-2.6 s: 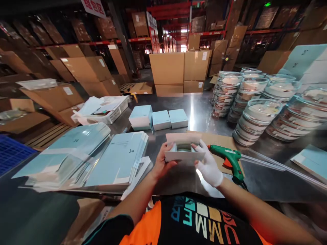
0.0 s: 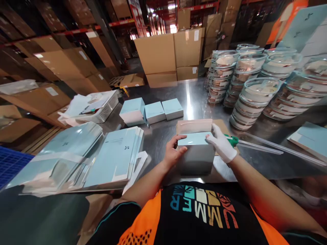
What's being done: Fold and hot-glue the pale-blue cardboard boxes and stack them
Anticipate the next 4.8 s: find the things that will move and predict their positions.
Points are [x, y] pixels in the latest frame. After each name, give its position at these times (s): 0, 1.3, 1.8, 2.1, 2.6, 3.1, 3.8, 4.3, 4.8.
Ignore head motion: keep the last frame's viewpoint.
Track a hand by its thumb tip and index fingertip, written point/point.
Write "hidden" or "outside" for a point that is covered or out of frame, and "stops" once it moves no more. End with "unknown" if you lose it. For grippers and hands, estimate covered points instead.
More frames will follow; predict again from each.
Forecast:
pale-blue cardboard box: [196, 150] [184, 124] [153, 104] stops
pale-blue cardboard box: [113, 157] [113, 157] [113, 157] [113, 157] [113, 157] [113, 157] [123, 143] [193, 138] [194, 139]
left hand: [186, 146]/[184, 137] [180, 134]/[170, 121] [159, 109]/[156, 102] [157, 108]/[158, 103] [176, 118]/[177, 108] [164, 120]/[160, 109] [114, 136]/[108, 137] [188, 146]/[171, 118] [185, 149]/[182, 140]

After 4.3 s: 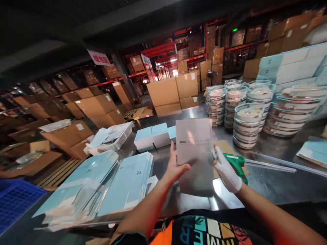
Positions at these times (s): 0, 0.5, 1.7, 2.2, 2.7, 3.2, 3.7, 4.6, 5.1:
pale-blue cardboard box: [195, 157] [194, 156] [194, 162] [197, 160] [198, 164] [202, 170] [203, 169] [195, 158] [193, 151]
green hot glue gun: [236, 163] [236, 163] [245, 160] [232, 148] [227, 167] hidden hidden [233, 159] [233, 159]
round glass container with lid: [249, 112] [249, 112] [249, 112] [249, 112] [249, 112] [249, 112] [249, 112] [247, 112] [241, 104]
left hand: [191, 165]/[176, 142] [189, 167]/[186, 160] [191, 155]/[185, 148] [196, 160]/[189, 151] [188, 155]/[185, 148] [195, 166]/[188, 155] [198, 166]/[200, 162] [178, 167]/[168, 153] [183, 170]/[171, 155]
right hand: [211, 162]/[206, 144] [204, 156]/[202, 149] [227, 167]/[225, 164] [222, 157]/[224, 158] [224, 150]/[225, 155] [214, 170]/[215, 153] [217, 167]/[211, 161] [251, 110]/[250, 115] [252, 99]/[255, 105]

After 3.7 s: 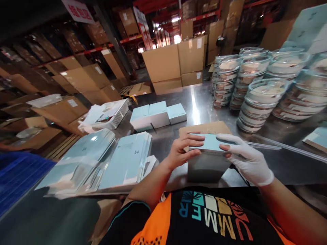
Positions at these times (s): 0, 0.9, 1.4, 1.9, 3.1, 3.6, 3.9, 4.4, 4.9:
pale-blue cardboard box: [207, 157] [195, 142] [193, 134] [209, 156] [196, 151] [199, 150] [203, 153] [200, 152] [200, 154]
green hot glue gun: hidden [259, 153] [259, 153] [259, 153] [228, 142] [220, 145] [214, 147] [231, 143] [227, 141]
round glass container with lid: [267, 91] [268, 89] [267, 76] [206, 151] hidden hidden hidden hidden hidden
left hand: [201, 153]/[203, 147] [178, 150]/[167, 134] [183, 152]/[171, 137] [202, 173]/[195, 156] [186, 149]/[184, 142] [193, 145]/[189, 140] [200, 151]/[195, 143] [191, 147]/[188, 140] [192, 151]/[191, 143]
right hand: [223, 153]/[217, 147] [273, 87]/[270, 93] [286, 69]/[287, 78] unknown

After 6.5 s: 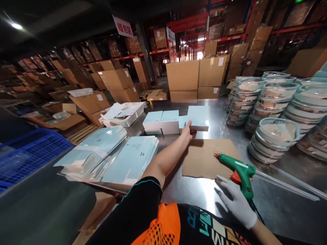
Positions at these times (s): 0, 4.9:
pale-blue cardboard box: [198, 117] [191, 120]
pale-blue cardboard box: [130, 159] [216, 177]
left hand: [193, 118]/[191, 123] [204, 170]/[199, 153]

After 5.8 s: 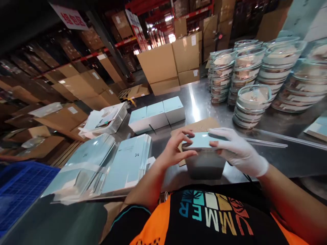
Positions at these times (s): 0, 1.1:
pale-blue cardboard box: [203, 153] [193, 117]
round glass container with lid: [254, 97] [245, 94]
left hand: [199, 153]/[191, 146] [188, 140]/[189, 134]
right hand: [215, 149]/[205, 145] [241, 99]/[240, 103]

